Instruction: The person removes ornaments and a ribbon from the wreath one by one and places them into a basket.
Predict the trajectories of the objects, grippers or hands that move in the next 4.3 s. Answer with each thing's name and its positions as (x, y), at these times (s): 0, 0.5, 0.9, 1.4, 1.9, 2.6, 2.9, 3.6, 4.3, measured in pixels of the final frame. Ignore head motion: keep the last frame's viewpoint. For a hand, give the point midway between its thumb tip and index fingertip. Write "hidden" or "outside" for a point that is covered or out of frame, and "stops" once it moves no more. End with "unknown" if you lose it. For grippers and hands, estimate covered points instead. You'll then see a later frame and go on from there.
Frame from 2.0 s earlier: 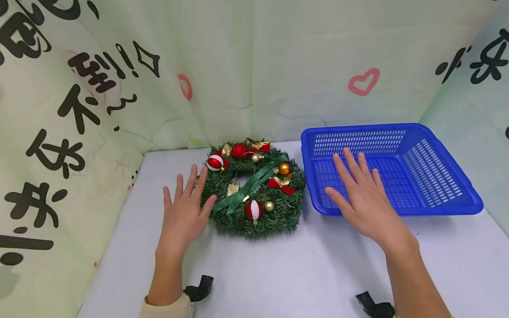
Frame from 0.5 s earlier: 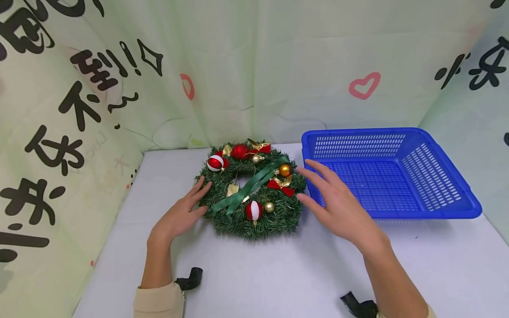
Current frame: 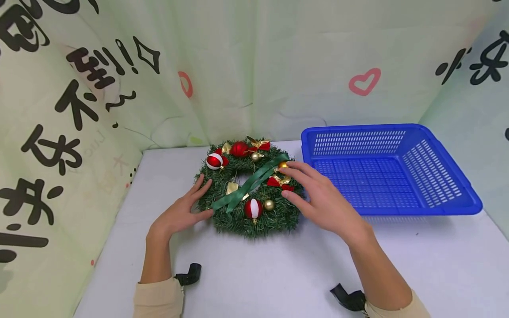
right hand: (287, 181) (273, 192) (269, 198) (265, 204) (262, 208) (258, 208) (258, 208) (260, 205) (265, 200)

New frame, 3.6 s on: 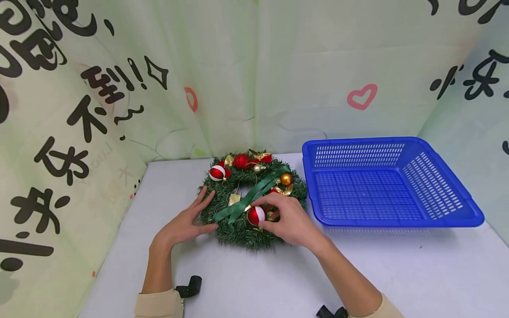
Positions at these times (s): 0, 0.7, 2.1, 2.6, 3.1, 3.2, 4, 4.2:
red and white striped ball ornament: (256, 216) (261, 210) (282, 193) (295, 186) (310, 181) (314, 181) (325, 184) (328, 186)
right hand: (263, 215) (267, 210) (289, 194) (302, 186) (317, 181) (319, 180) (331, 184) (333, 186)

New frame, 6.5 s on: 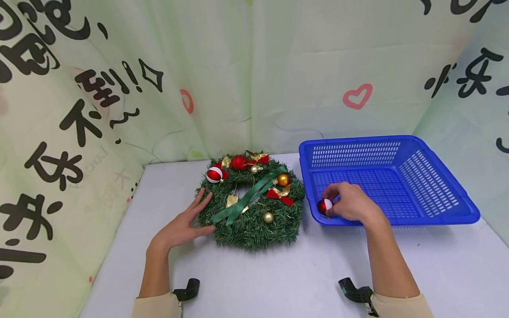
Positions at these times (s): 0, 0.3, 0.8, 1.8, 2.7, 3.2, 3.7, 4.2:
right hand: (329, 206) (328, 206) (328, 205) (328, 201) (328, 190) (326, 181) (312, 179) (294, 189)

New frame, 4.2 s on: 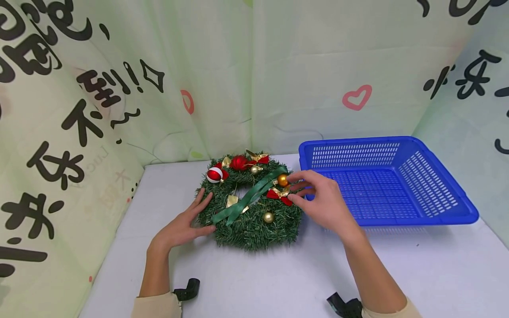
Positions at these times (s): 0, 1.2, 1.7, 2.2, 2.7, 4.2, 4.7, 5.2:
right hand: (294, 189) (277, 205) (274, 212) stops

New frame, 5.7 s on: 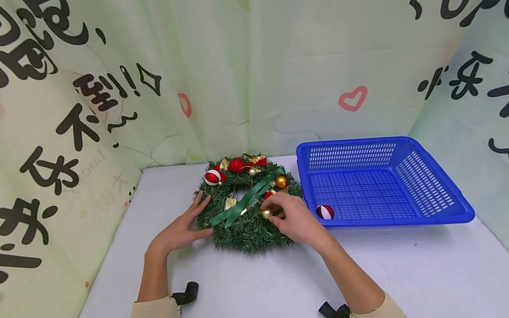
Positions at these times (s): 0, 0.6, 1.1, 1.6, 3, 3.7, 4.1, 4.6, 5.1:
small pale gold ball ornament: (266, 214) (268, 211) (272, 205) (278, 200) (293, 188) (309, 183) (313, 184) (318, 188) (319, 193)
right hand: (271, 214) (273, 211) (277, 205) (283, 200) (299, 189) (314, 183) (318, 183) (322, 188) (321, 192)

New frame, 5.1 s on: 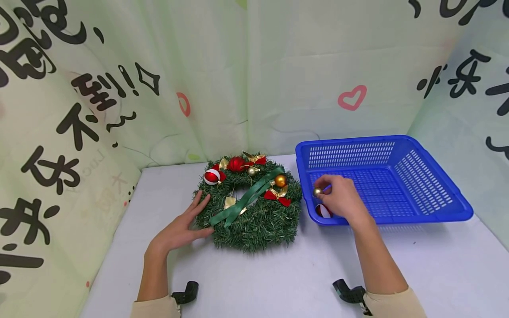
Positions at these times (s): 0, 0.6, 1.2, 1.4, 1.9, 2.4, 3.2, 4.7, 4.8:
right hand: (320, 190) (320, 192) (320, 194) (319, 193) (319, 190) (318, 184) (299, 183) (283, 179) (283, 179)

